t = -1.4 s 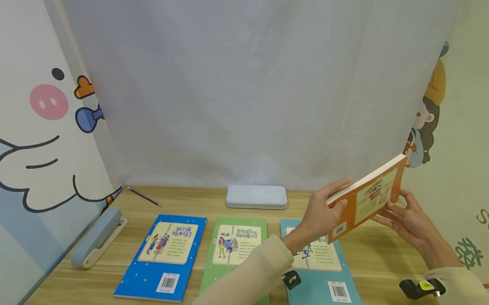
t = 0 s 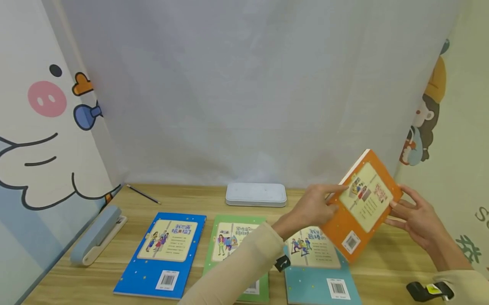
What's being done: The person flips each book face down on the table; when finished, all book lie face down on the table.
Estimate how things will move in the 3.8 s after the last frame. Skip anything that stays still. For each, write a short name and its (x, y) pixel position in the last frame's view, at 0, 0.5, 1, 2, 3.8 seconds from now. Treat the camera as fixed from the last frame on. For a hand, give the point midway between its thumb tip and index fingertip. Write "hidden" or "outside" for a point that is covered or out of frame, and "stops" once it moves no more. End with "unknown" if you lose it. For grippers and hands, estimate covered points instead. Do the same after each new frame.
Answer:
orange book: (361, 206) (362, 216) (374, 231) (396, 253) (398, 259)
left hand: (334, 195) (332, 203) (340, 219) (364, 247) (360, 239)
right hand: (381, 190) (385, 193) (386, 196) (395, 213) (390, 209)

